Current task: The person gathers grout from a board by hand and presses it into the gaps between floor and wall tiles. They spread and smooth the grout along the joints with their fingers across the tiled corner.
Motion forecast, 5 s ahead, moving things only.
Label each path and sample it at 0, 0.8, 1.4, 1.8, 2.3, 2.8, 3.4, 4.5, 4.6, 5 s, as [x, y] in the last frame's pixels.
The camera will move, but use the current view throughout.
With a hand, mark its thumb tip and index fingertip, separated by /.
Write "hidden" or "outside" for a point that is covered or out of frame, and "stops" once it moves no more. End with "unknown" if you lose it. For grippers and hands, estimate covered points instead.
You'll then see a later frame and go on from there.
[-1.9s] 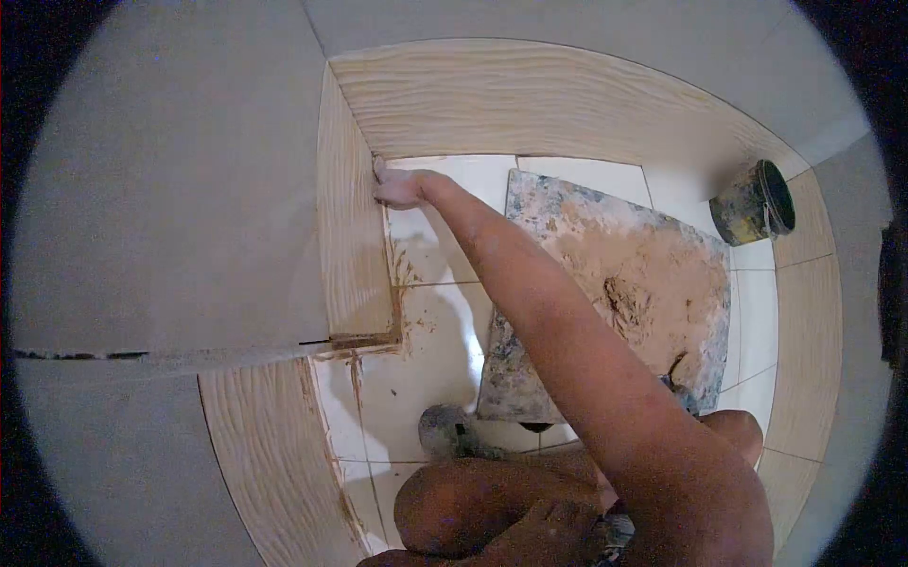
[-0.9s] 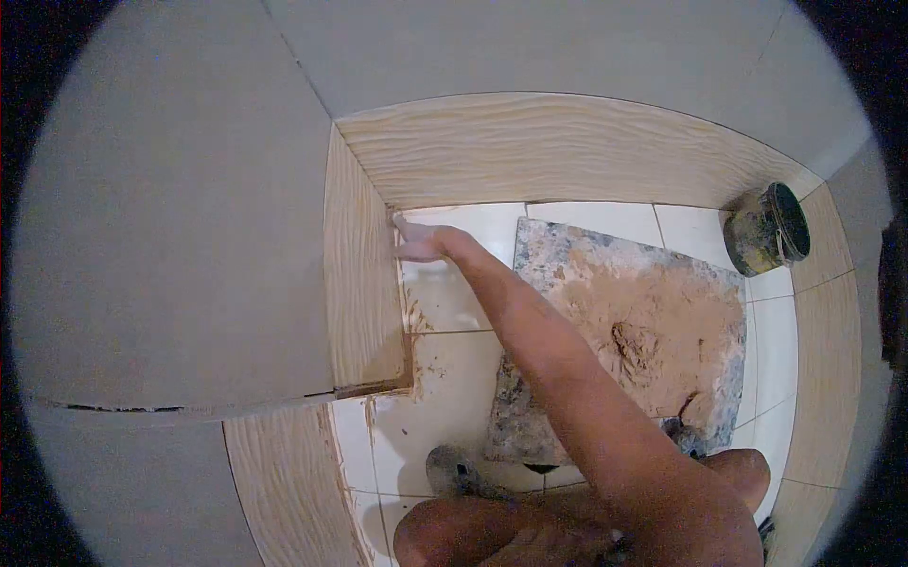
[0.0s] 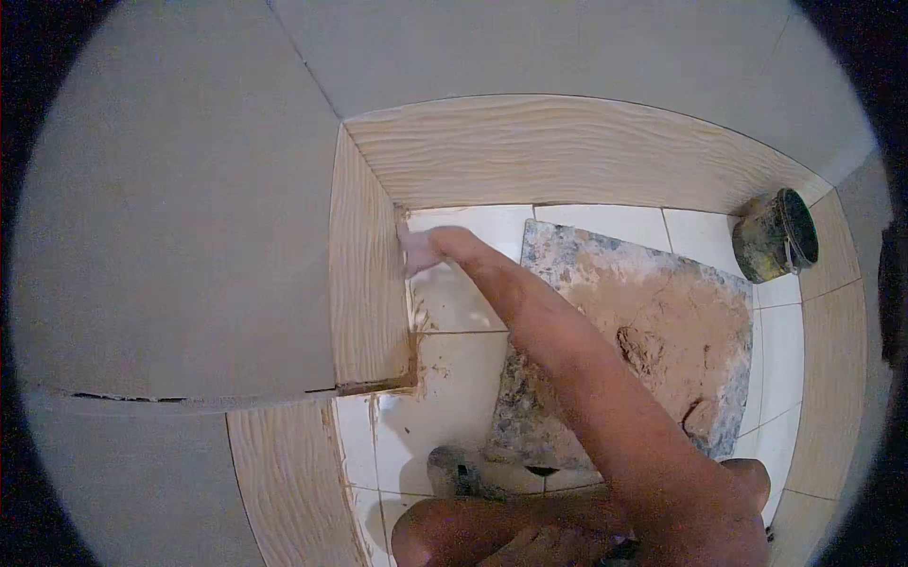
left hand: [590, 560]/[603, 540] [589, 561]/[602, 540] [620, 563]/[633, 541] outside/[624, 547] outside/[597, 546] outside/[580, 558] outside/[607, 547] outside/[566, 565] outside outside
right hand: [408, 280]/[406, 251] [422, 229]/[404, 212] [475, 220]/[456, 201] [484, 228]/[458, 208] [475, 220]/[444, 206] [499, 219]/[473, 214] [445, 227]/[412, 215] [582, 312]/[575, 317] [596, 378]/[598, 388] [571, 418]/[566, 381]

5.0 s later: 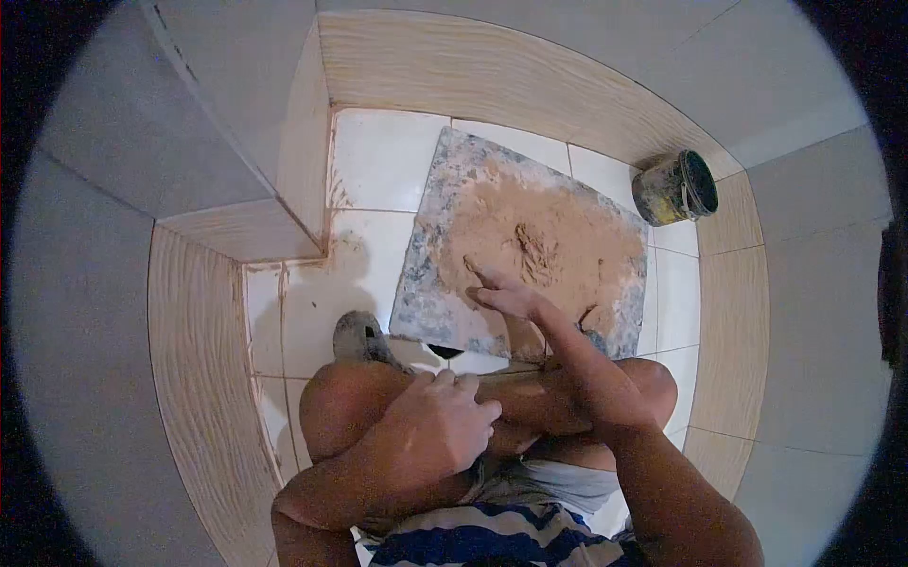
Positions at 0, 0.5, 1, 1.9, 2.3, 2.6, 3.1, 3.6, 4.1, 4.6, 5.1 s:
left hand: [487, 431]/[482, 416] [487, 434]/[484, 408] [491, 431]/[484, 412] [485, 424]/[492, 401] [486, 413]/[488, 402] [481, 412]/[479, 399] [483, 411]/[482, 396] [485, 410]/[484, 394] [483, 421]/[486, 403] [482, 423]/[468, 407] [478, 398]/[470, 381]
right hand: [474, 293]/[469, 262] [495, 311]/[496, 274] [478, 312]/[485, 276] [437, 134]/[416, 112] [423, 129]/[399, 112] [460, 136]/[442, 112] [452, 121]/[446, 116] [449, 132]/[436, 107] [537, 227]/[543, 217] [551, 266]/[561, 246] [555, 255]/[565, 241]

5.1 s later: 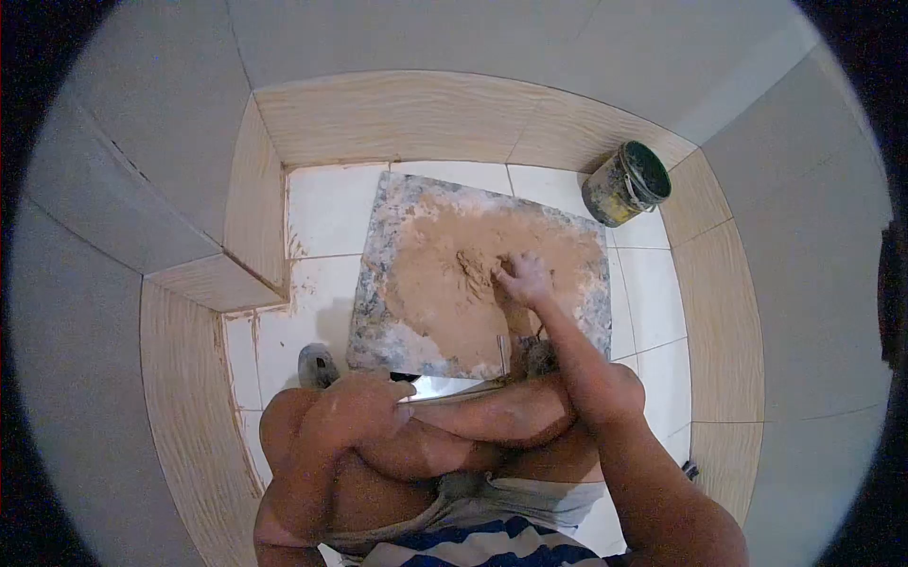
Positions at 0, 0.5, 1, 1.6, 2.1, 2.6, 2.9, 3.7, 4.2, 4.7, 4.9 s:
lump of tan grout: [498, 271] [489, 271] [481, 259] [388, 156] [433, 163] [386, 163] [402, 163] [478, 255] [488, 269] [438, 231] [453, 228]
left hand: [406, 409]/[403, 395] [428, 390]/[417, 378] [434, 431]/[425, 420] [408, 428]/[410, 407] [404, 422]/[402, 405] [405, 421]/[406, 403] [400, 415]/[402, 400] [404, 418]/[401, 405] [393, 423]/[393, 407] stops
right hand: [499, 273]/[508, 258] [488, 278]/[500, 264] [476, 271]/[480, 255] [400, 166]/[373, 159] [437, 168]/[415, 162] [408, 173]/[379, 155] [419, 178]/[400, 162] [482, 272]/[489, 248] [499, 283]/[499, 265] [442, 244]/[438, 229] [456, 246]/[450, 228]

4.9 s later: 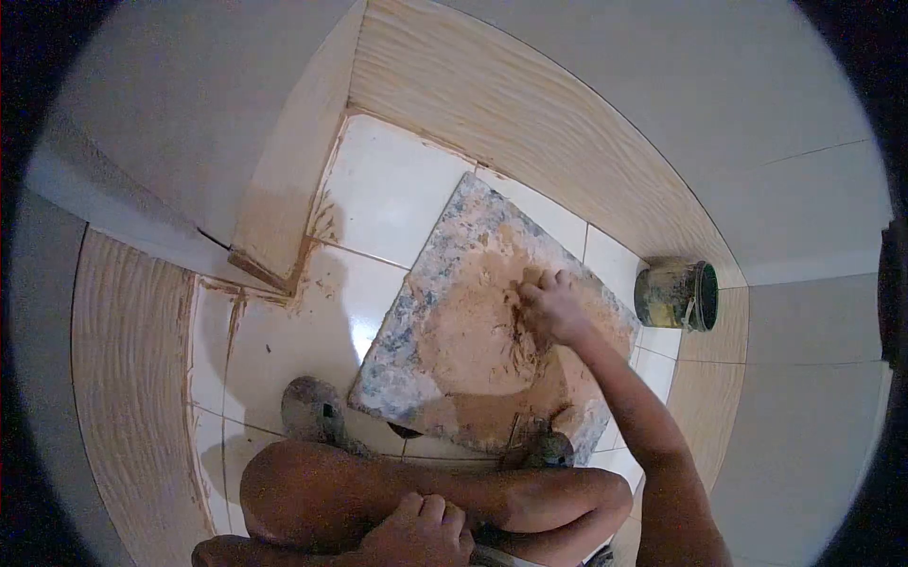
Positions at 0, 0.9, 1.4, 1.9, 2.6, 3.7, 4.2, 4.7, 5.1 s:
lump of tan grout: [528, 286] [500, 189] [476, 162] [480, 164] [484, 168] [494, 170] [486, 168] [486, 166] [477, 164]
left hand: [453, 556]/[449, 533] [454, 556]/[447, 533] [449, 545]/[444, 525] [451, 550]/[445, 530] [451, 542]/[441, 521] [453, 533]/[443, 513] [454, 533]/[445, 512] [455, 532]/[446, 512] [446, 526]/[443, 504]
right hand: [524, 310]/[524, 283] [499, 227]/[495, 189] [492, 183]/[474, 153] [498, 191]/[472, 159] [505, 189]/[480, 165] [525, 199]/[494, 167] [516, 190]/[488, 171] [505, 188]/[484, 161] [492, 188]/[475, 158]

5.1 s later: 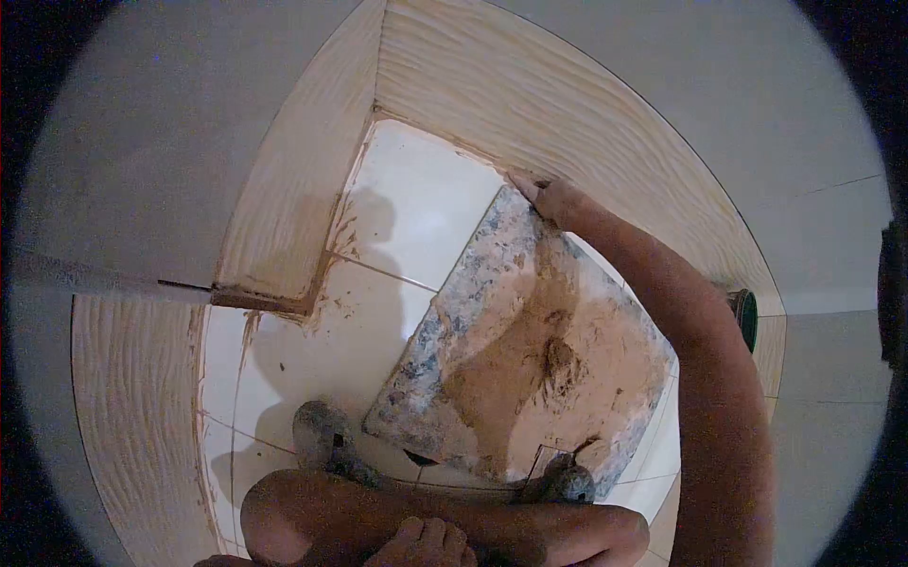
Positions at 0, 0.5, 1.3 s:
lump of tan grout: [515, 176] [551, 188] [519, 177]
left hand: outside/[449, 549] outside/[450, 560] outside
right hand: [530, 203]/[513, 170] [580, 219]/[555, 186] [532, 176]/[528, 184]

